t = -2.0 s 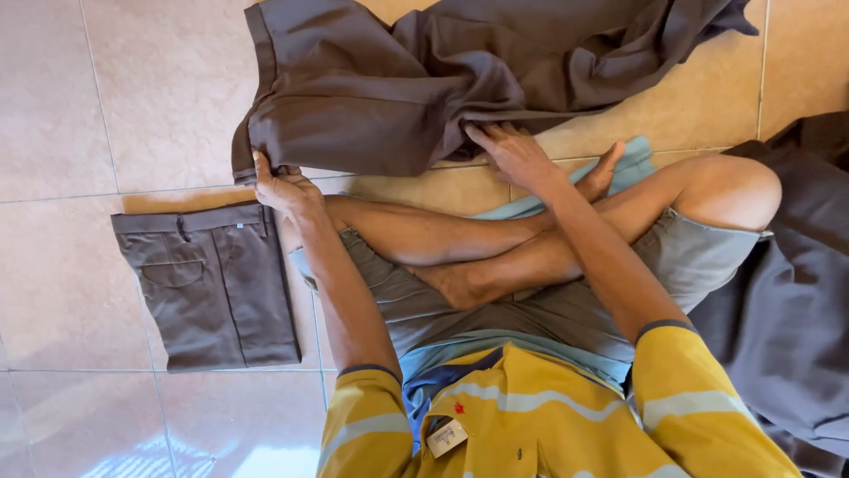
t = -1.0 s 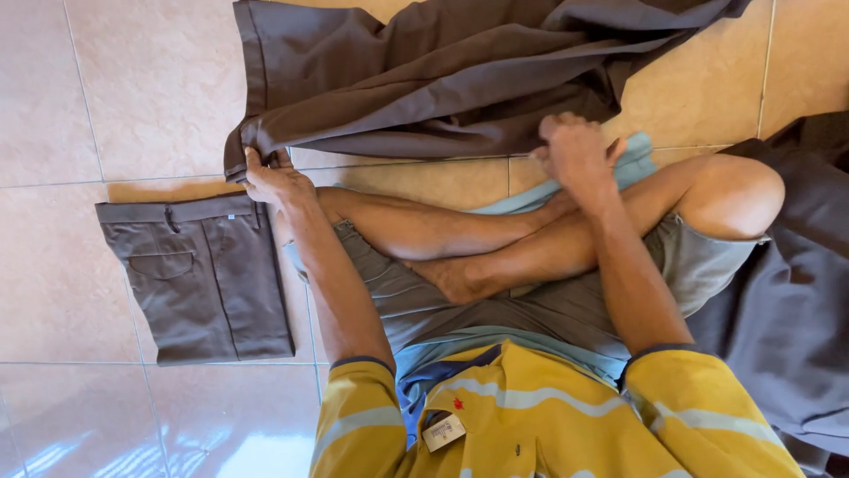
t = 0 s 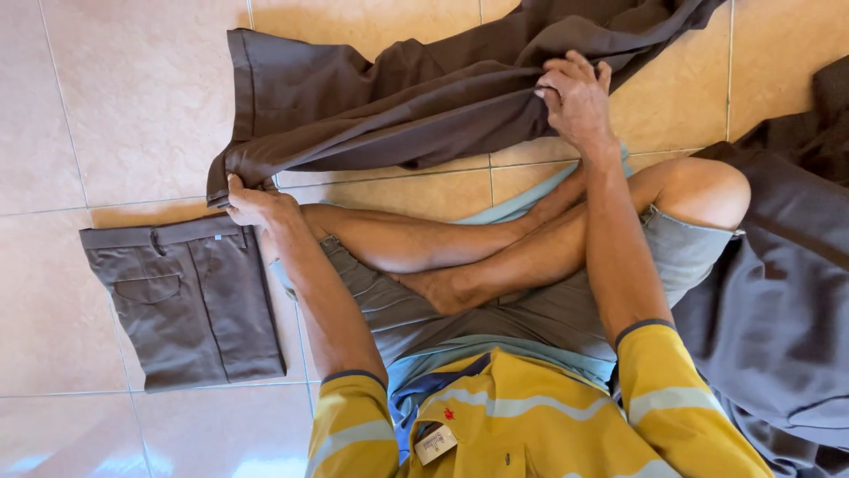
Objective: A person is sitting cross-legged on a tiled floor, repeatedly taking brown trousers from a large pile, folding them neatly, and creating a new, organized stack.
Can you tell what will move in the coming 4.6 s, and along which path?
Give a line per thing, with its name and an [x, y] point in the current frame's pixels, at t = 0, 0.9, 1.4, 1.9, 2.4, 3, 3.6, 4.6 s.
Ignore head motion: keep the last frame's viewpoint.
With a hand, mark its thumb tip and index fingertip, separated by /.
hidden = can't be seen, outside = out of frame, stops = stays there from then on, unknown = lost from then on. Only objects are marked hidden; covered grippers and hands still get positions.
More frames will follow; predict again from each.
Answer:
brown trousers: [444, 100] [470, 82] [475, 69] [472, 67] [480, 68] [427, 75] [404, 90] [402, 89]
left hand: [233, 175]/[226, 181] [391, 183]/[376, 148] [303, 64]/[300, 36] [330, 172]/[305, 148] [428, 180]/[400, 141] [317, 152]/[317, 128] [305, 170]/[306, 149] [297, 172]/[298, 151]
right hand: [546, 87]/[541, 88] [557, 86]/[551, 78] [532, 79]/[524, 77] [470, 158]/[461, 156] [471, 149]/[464, 148] [502, 128]/[507, 115] [553, 134]/[535, 117] [598, 104]/[600, 83]

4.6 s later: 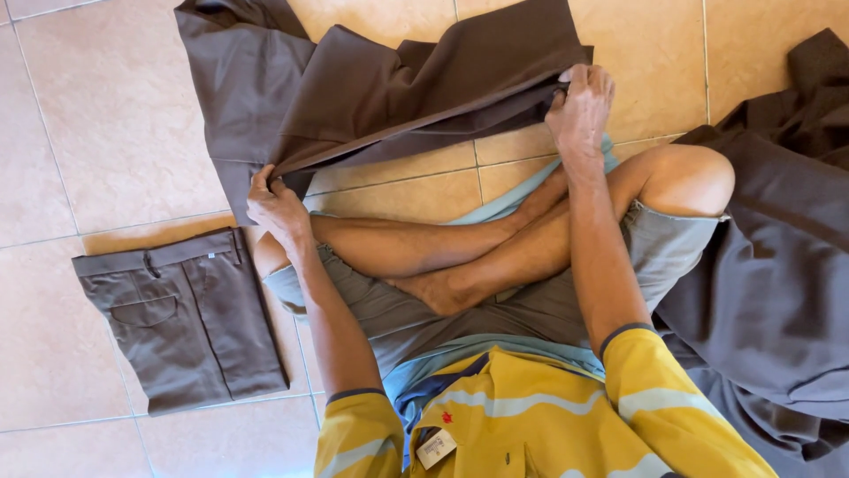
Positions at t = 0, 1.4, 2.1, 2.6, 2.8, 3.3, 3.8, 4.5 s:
brown trousers: [371, 100] [370, 92] [394, 91] [375, 96] [377, 94] [360, 99] [379, 93] [377, 102]
left hand: [273, 189]/[273, 167] [291, 174]/[280, 175] [384, 150]/[376, 125] [380, 158]/[368, 136] [386, 160]/[372, 136] [392, 166]/[379, 136] [401, 168]/[393, 141] [403, 171]/[394, 144]
right hand: [567, 101]/[566, 80] [561, 86]/[556, 89] [586, 94]/[601, 88] [577, 90]/[588, 88] [578, 85]/[585, 85] [523, 80]/[520, 78] [582, 90]/[608, 60] [544, 72]/[546, 64]

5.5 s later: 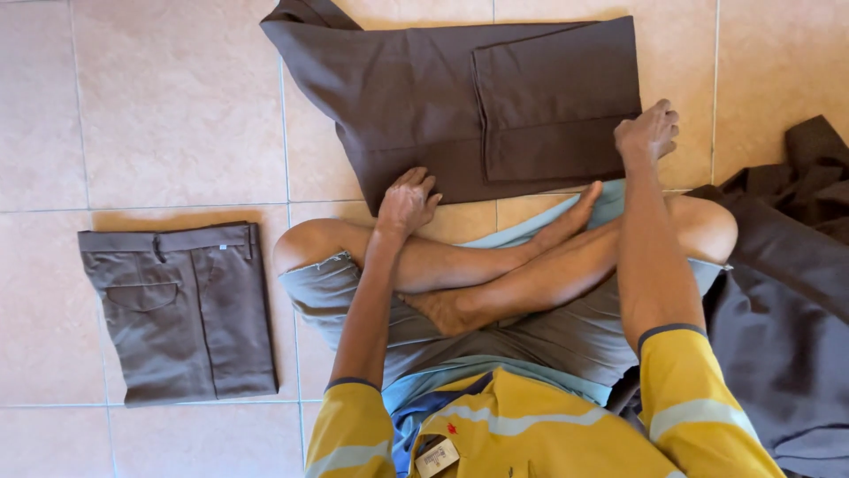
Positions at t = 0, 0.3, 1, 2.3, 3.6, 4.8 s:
brown trousers: [464, 106] [480, 109] [477, 107] [441, 111] [421, 106] [386, 127]
left hand: [438, 196]/[434, 178] [441, 201]/[435, 181] [348, 166]/[337, 154] [330, 137]/[262, 145] [433, 138]/[427, 144] [401, 158]/[392, 163]
right hand: [634, 122]/[656, 113] [486, 161]/[518, 139] [492, 161]/[501, 125] [477, 164]/[491, 125] [588, 114]/[615, 93] [565, 131]/[578, 135]

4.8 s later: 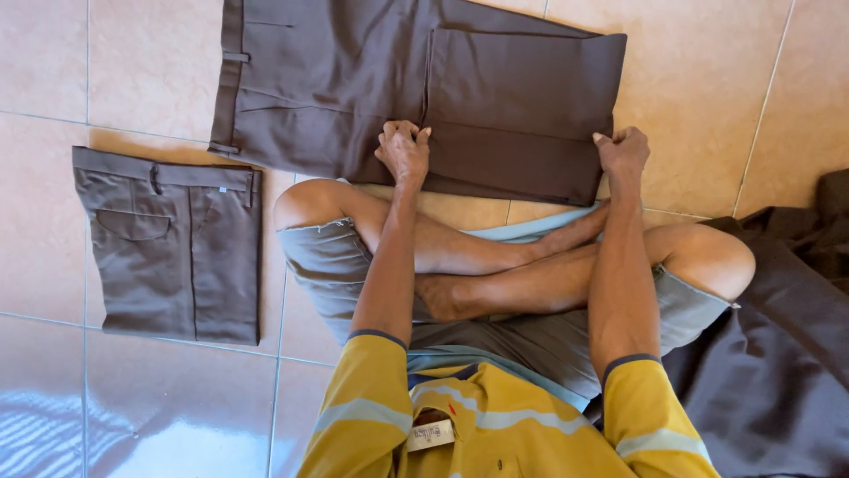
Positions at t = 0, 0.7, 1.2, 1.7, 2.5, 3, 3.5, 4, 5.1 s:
brown trousers: [418, 96] [483, 114] [379, 73] [445, 58] [464, 72] [462, 73] [444, 52] [462, 56] [467, 56]
left hand: [428, 132]/[417, 136] [481, 163]/[488, 143] [443, 140]/[461, 127] [502, 160]/[502, 165] [375, 103]/[366, 106] [383, 95]/[350, 100] [392, 1]/outside [479, 151]/[481, 133] [468, 183]/[466, 163]
right hand: [601, 135]/[614, 142] [695, 103]/[710, 135] [422, 45]/[424, 48] [542, 98]/[548, 108] [541, 114]/[567, 123] [500, 122]/[533, 91] [511, 129]/[536, 107] [552, 121]/[517, 141] [499, 148]/[519, 152]

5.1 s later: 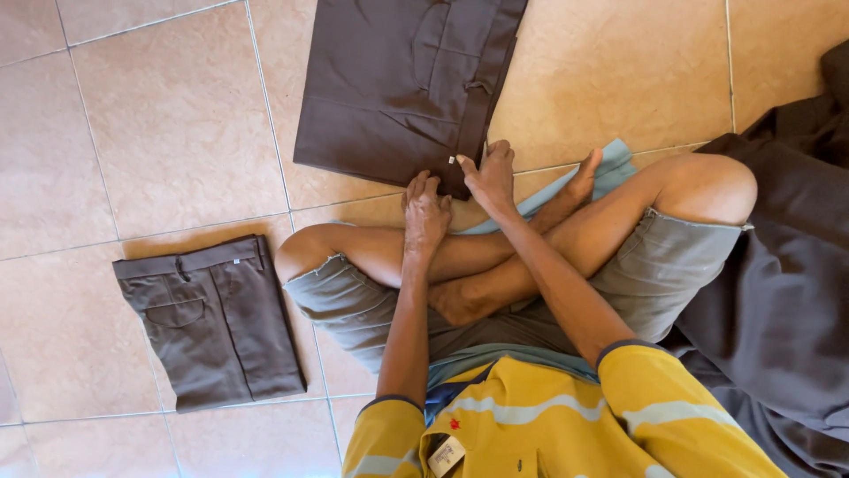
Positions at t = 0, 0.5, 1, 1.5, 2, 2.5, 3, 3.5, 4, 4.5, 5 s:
brown trousers: [405, 86] [419, 70] [433, 65] [464, 94] [453, 81] [447, 83] [452, 93] [399, 95] [418, 111] [412, 107] [413, 106]
left hand: [449, 200]/[440, 181] [399, 172]/[386, 164] [370, 169]/[369, 169] [456, 208]/[457, 210] [340, 130]/[343, 130] [342, 135]/[337, 147] [419, 165]/[381, 156] [386, 146]/[338, 134] [415, 157]/[362, 136] [420, 141]/[365, 123] [423, 140]/[366, 120]
right hand: [463, 159]/[485, 155] [526, 112]/[542, 122] [547, 118]/[570, 108] [479, 163]/[493, 132] [493, 222]/[478, 202] [483, 220]/[475, 204] [467, 203]/[471, 204] [492, 153]/[501, 150] [508, 152]/[526, 147] [448, 146]/[464, 105] [449, 141]/[463, 103]

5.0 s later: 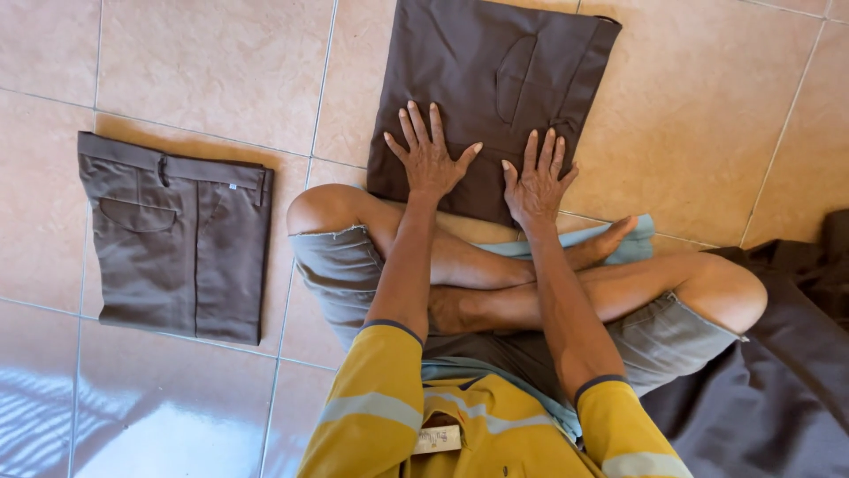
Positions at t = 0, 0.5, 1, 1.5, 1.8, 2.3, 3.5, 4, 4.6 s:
brown trousers: [487, 113] [489, 117] [484, 113] [502, 119] [501, 126] [500, 116] [507, 118] [478, 118] [126, 251]
left hand: [481, 149]/[434, 107] [482, 156]/[439, 111] [430, 131]/[406, 105] [400, 135]/[387, 137] [416, 138]/[381, 120] [444, 143]/[408, 112] [426, 134]/[406, 128] [385, 135]/[382, 135] [30, 340]/[24, 325]
right hand: [506, 161]/[534, 131] [544, 163]/[571, 146] [553, 157]/[574, 161] [574, 155]/[584, 169] [570, 154]/[614, 151] [556, 153]/[594, 140] [562, 148]/[585, 155] [561, 113]/[571, 116] [188, 146]/[214, 141]

